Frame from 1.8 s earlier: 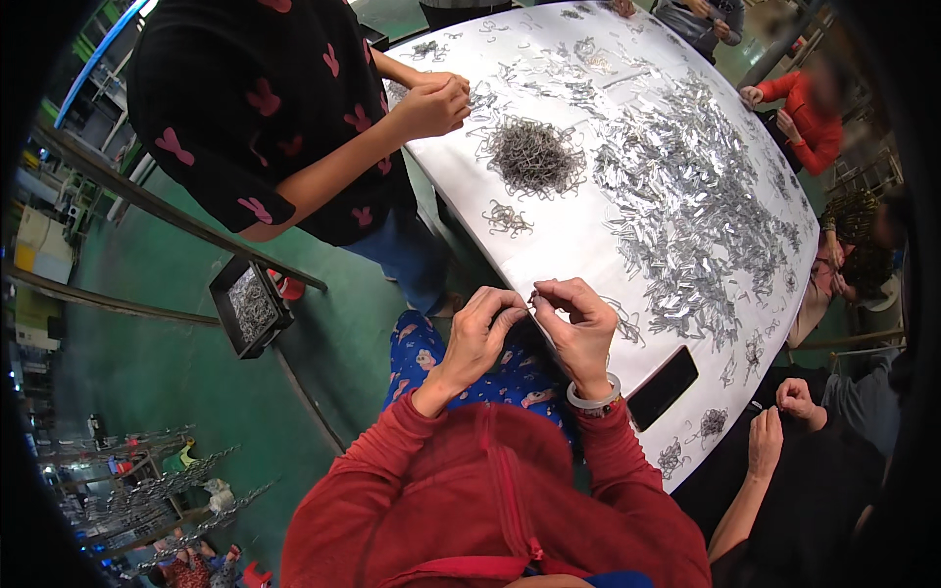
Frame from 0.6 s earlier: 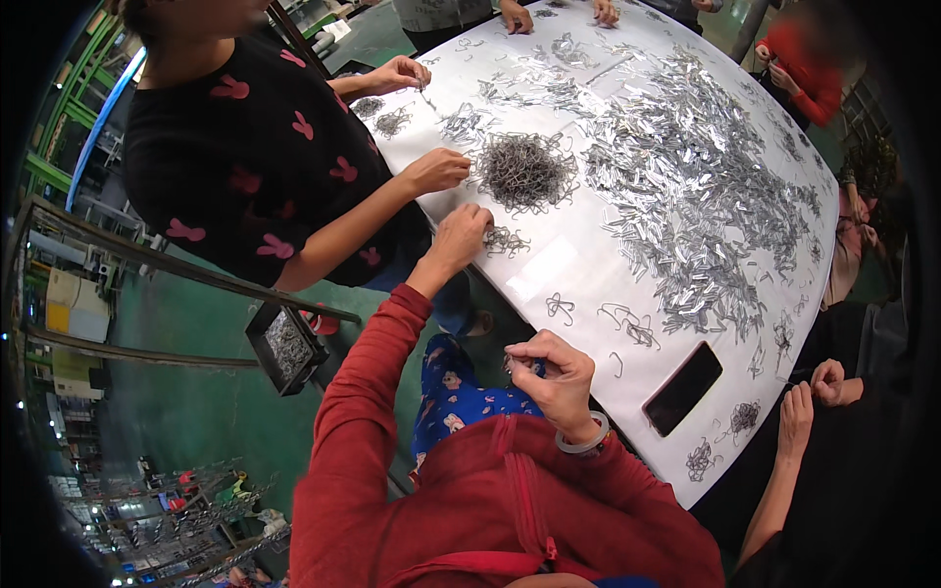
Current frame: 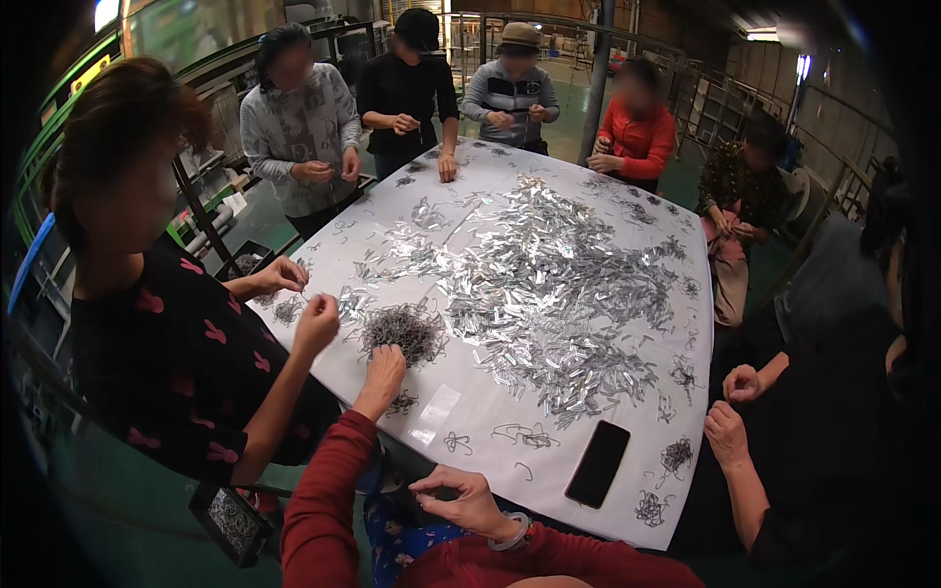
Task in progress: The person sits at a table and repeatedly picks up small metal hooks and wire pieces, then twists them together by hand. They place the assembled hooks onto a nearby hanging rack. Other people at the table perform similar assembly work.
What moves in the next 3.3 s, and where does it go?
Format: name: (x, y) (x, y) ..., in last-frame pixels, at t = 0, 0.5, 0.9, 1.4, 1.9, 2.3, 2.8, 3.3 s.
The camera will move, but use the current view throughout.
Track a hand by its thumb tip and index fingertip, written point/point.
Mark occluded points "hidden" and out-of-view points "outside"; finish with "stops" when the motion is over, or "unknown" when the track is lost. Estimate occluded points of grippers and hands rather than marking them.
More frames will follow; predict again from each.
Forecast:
chain of wire hooks and metal plates: (413, 495) (425, 486) (434, 478) (422, 476) (422, 486) (438, 476) (428, 475) (442, 486)
left hand: (392, 365)/(393, 361) (409, 385)/(410, 382) (427, 475)/(426, 471) (414, 470)/(417, 466) (414, 480)/(415, 477) (434, 479)/(434, 473) (411, 462)/(403, 442) (377, 351)/(372, 355)
right hand: (419, 499)/(411, 487) (432, 489)/(424, 480) (442, 475)/(435, 464) (503, 418)/(494, 408) (523, 398)/(518, 395) (445, 461)/(434, 452) (437, 475)/(431, 463) (445, 488)/(439, 476)

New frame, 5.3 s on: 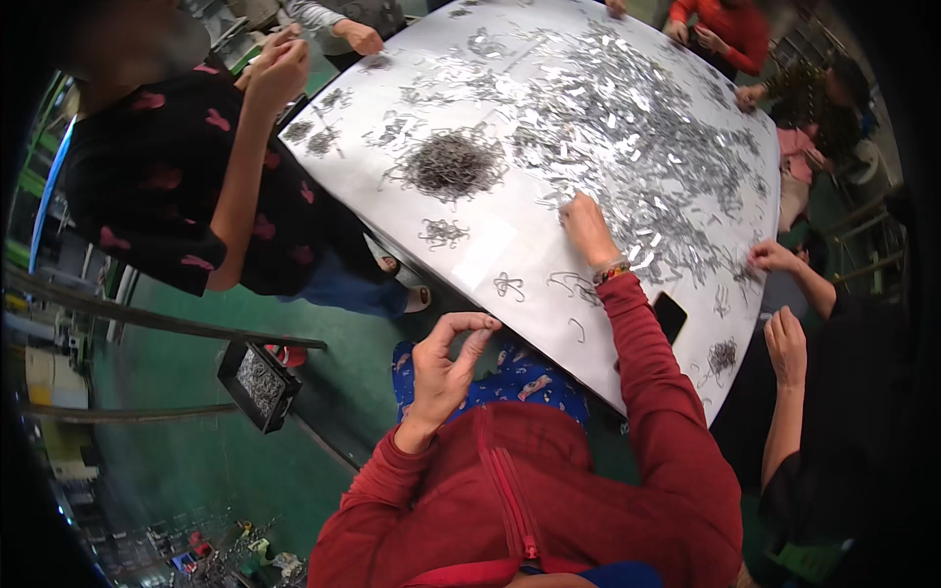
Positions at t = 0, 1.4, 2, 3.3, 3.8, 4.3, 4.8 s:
chain of wire hooks and metal plates: (493, 329) (474, 313) (475, 325) (469, 322) (448, 325) (475, 321) (470, 322)
left hand: (483, 331)/(484, 322) (467, 323)/(464, 314) (452, 197)/(443, 202) (459, 312)/(457, 305) (439, 318)/(437, 313) (462, 317)/(464, 312) (428, 253)/(426, 241)
right hand: (567, 215)/(564, 212) (482, 308)/(476, 295) (483, 323)/(478, 309) (545, 275)/(538, 262) (543, 191)/(538, 190) (479, 311)/(471, 284) (480, 320)/(478, 305)

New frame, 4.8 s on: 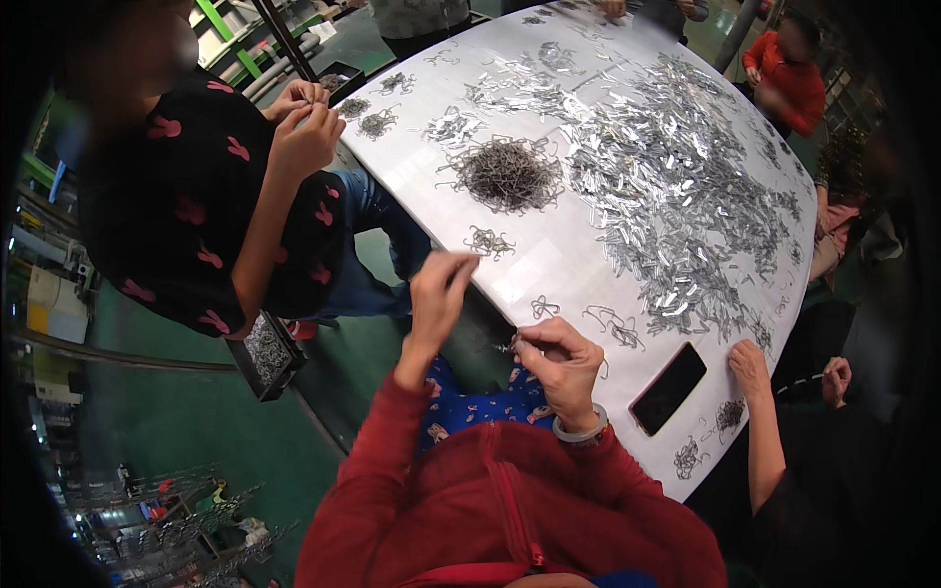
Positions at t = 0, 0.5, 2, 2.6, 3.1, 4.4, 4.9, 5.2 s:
chain of wire hooks and metal plates: (506, 347) (510, 361) (511, 340) (502, 356) (511, 346) (480, 331) (491, 339) (490, 326)
left hand: (471, 266)/(472, 253) (474, 199)/(474, 194) (508, 342)/(510, 338) (489, 343)/(491, 339) (501, 349)/(502, 343) (476, 199)/(471, 195) (489, 267)/(490, 259) (478, 318)/(477, 309)
right hand: (516, 347)/(518, 332) (514, 362)/(513, 347) (603, 206)/(607, 209) (608, 222)/(611, 209) (527, 313)/(523, 294) (492, 327)/(491, 313) (507, 323)/(505, 308) (498, 319)/(495, 301)

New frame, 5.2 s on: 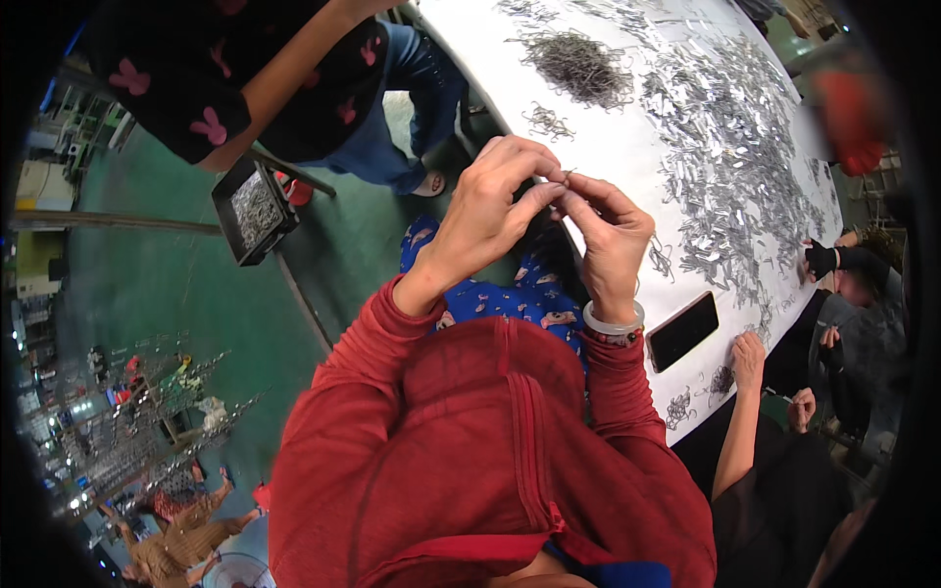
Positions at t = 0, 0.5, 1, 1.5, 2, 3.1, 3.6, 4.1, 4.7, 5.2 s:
chain of wire hooks and metal plates: (556, 198) (523, 192) (533, 202) (563, 202) (558, 221) (558, 244) (560, 238) (573, 224) (546, 229) (562, 247)
left hand: (548, 185)/(550, 175) (526, 176)/(526, 171) (524, 179)/(527, 174) (547, 209)/(552, 201) (538, 186)/(538, 168) (541, 77)/(534, 80) (580, 191)/(578, 185) (567, 204)/(573, 195) (527, 210)/(536, 204) (547, 226)/(553, 220)
right hand: (564, 194)/(564, 175) (663, 174)/(661, 158) (668, 189)/(664, 183) (579, 191)/(577, 174) (574, 216)/(576, 200) (582, 225)/(585, 214) (587, 220)/(591, 208) (581, 224)/(585, 201) (663, 206)/(661, 208) (603, 209)/(610, 175)

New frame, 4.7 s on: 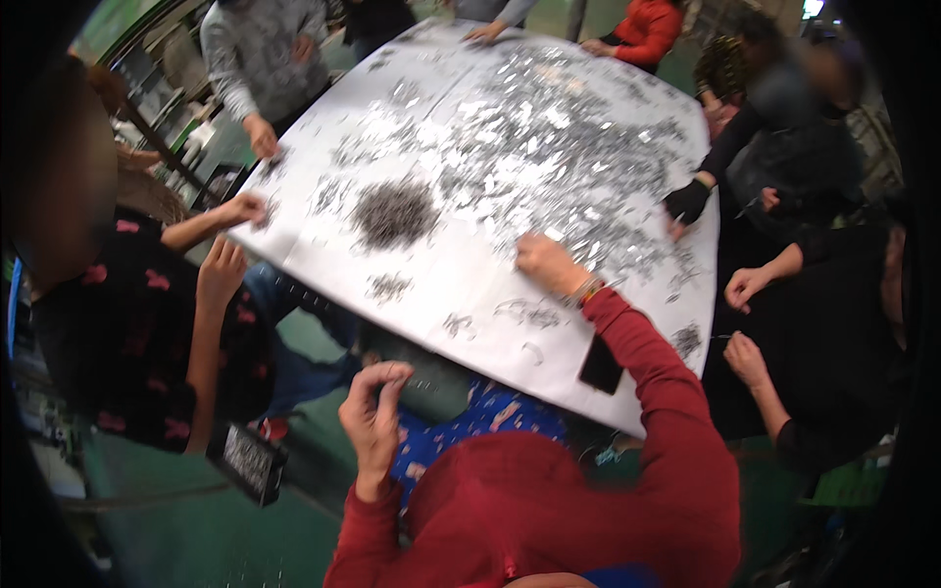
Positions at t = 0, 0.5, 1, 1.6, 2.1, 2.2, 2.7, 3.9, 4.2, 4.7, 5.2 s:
chain of wire hooks and metal plates: (415, 382) (438, 384) (441, 357) (425, 380) (434, 413) (434, 419) (423, 402) (418, 446) (419, 432) (428, 397) (424, 355)
left hand: (393, 379)/(394, 372) (417, 378)/(417, 372) (436, 364)/(432, 357) (358, 254)/(358, 248) (363, 245)/(366, 248) (376, 258)/(377, 261) (416, 248)/(404, 251) (416, 267)/(413, 266) (427, 242)/(418, 242) (423, 220)/(422, 223) (410, 346)/(405, 337)
right hand: (525, 265)/(526, 267) (446, 335)/(432, 309) (450, 349)/(440, 332) (440, 400)/(429, 393) (443, 407)/(430, 402) (444, 409)/(431, 404) (432, 419)/(420, 411) (432, 446)/(419, 440) (434, 437)/(422, 429) (441, 380)/(428, 374) (424, 338)/(416, 324)

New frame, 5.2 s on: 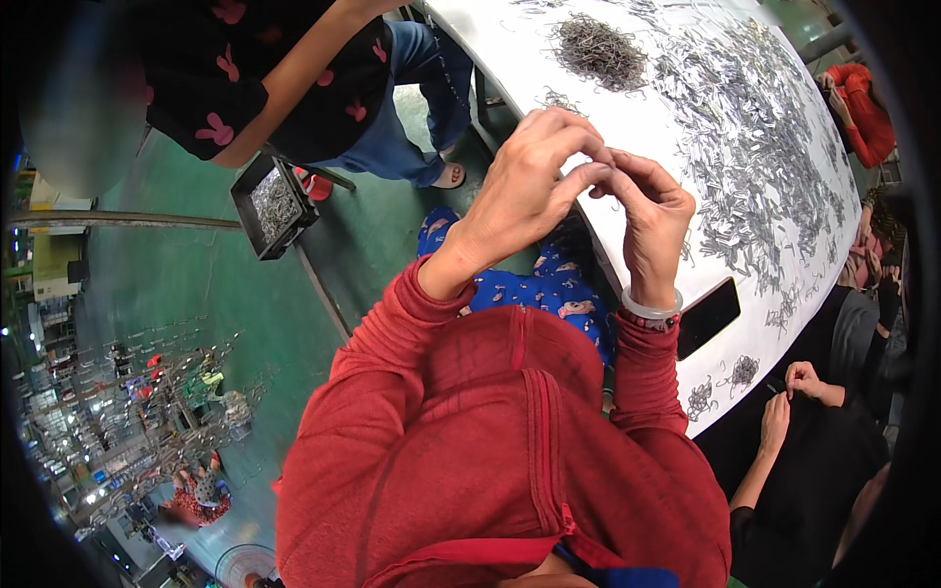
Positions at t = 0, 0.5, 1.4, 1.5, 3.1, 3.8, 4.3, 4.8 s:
chain of wire hooks and metal plates: (600, 188) (553, 183) (537, 190) (536, 192) (538, 205) (582, 191) (485, 206) outside
left hand: (603, 167)/(602, 155) (557, 148)/(558, 143) (590, 135)/(593, 126) (585, 141)/(586, 132) (586, 44)/(580, 44) (573, 187)/(570, 179) (483, 99)/(467, 85) unknown
right hand: (606, 172)/(606, 154) (588, 171)/(593, 141) (645, 153)/(641, 129) (637, 150)/(632, 125) (541, 221)/(536, 200) (588, 193)/(588, 174) (638, 87)/(637, 50) (515, 154)/(511, 148)

